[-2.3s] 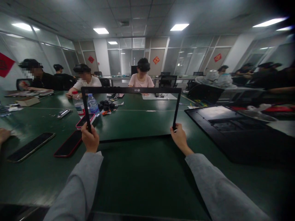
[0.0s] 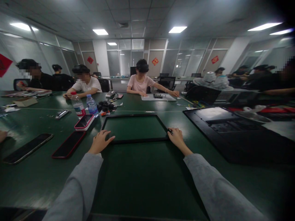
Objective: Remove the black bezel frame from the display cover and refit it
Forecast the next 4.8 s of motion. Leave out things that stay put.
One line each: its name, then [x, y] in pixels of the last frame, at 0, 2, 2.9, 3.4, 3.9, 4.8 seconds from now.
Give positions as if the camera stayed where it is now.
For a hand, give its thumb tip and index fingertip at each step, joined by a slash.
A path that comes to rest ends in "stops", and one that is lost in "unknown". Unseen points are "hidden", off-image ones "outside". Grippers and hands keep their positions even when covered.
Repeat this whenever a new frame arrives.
black monitor bezel frame: [134, 128] [130, 101] [135, 114] [135, 120] [134, 124] [133, 126]
black display back cover: [231, 130] [178, 123] [134, 127] stops
left hand: [113, 137]/[111, 132] [107, 129]/[104, 129] [112, 136]/[107, 134] [114, 145]/[108, 142] [114, 146]/[109, 143] [99, 133]/[95, 131]
right hand: [169, 132]/[169, 129] [185, 141]/[197, 132] [188, 121]/[176, 123] [173, 128]/[173, 122] [170, 130]/[170, 125] [170, 130]/[169, 126]

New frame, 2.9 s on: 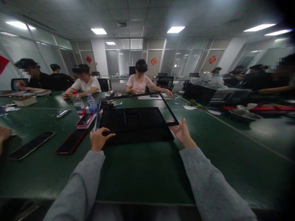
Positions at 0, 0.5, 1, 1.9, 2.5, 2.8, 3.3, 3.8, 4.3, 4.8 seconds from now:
black monitor bezel frame: [135, 112] [135, 118] [134, 122] stops
left hand: [113, 133]/[108, 132] [115, 141]/[110, 139] [115, 142]/[110, 139] [100, 131]/[97, 129] [100, 132]/[97, 130] [100, 132]/[97, 130] [100, 132]/[97, 129] [100, 131]/[97, 130] stops
right hand: [184, 118]/[173, 121] [170, 125]/[170, 120] [168, 127]/[167, 123] [167, 127]/[167, 123] [167, 127]/[166, 123] [167, 128]/[166, 123] stops

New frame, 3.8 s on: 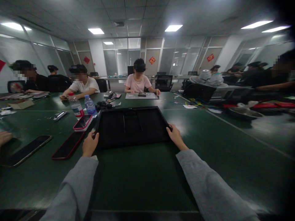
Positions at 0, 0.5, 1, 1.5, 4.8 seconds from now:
left hand: [98, 133]/[95, 132] [98, 133]/[95, 133] [96, 132]/[95, 132] [100, 134]/[101, 128] [93, 133]/[91, 130]

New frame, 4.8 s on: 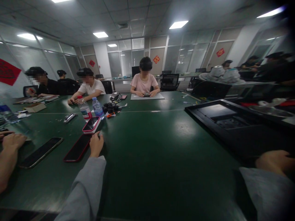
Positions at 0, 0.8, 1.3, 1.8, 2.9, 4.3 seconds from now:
black monitor bezel frame: hidden [193, 116] [149, 122] [140, 117] [139, 127] [139, 117]
left hand: [102, 135]/[100, 132] [102, 134]/[100, 131] [112, 134]/[108, 127] [108, 132]/[104, 131] [105, 134]/[103, 132] [105, 132]/[100, 129]

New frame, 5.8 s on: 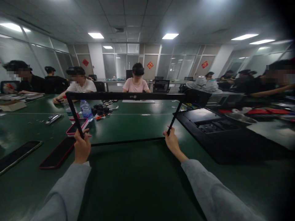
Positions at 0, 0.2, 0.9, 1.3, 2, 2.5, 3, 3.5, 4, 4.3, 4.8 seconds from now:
black monitor bezel frame: [130, 120] [129, 121] [128, 133] [128, 135] [129, 121] [129, 120] [128, 135] [127, 121] [129, 123] [130, 121] [126, 129]
left hand: [88, 134]/[82, 128] [88, 134]/[83, 127] [94, 141]/[94, 139] [94, 141]/[93, 138] [87, 134]/[80, 127] [88, 133]/[82, 126] [92, 141]/[90, 138] [88, 134]/[83, 126] [87, 133]/[78, 126] [86, 133]/[77, 126] [90, 137]/[88, 132]
right hand: [165, 131]/[167, 126] [166, 131]/[167, 126] [165, 135]/[163, 131] [164, 136]/[163, 133] [168, 130]/[172, 124] [167, 130]/[169, 124] [163, 136]/[162, 133] [165, 131]/[166, 127] [164, 132]/[164, 129] stops

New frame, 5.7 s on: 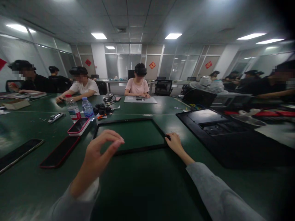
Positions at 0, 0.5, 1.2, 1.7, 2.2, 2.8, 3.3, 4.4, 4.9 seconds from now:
black monitor bezel frame: [129, 135] [127, 137] [128, 135] [130, 124] [129, 129] [129, 136] [132, 135] [132, 123] [127, 106]
right hand: [167, 137]/[165, 135] [166, 138]/[165, 135] [167, 137]/[166, 134] [171, 133]/[170, 128] [169, 134]/[168, 130] [169, 138]/[167, 136] [170, 138]/[169, 135] unknown

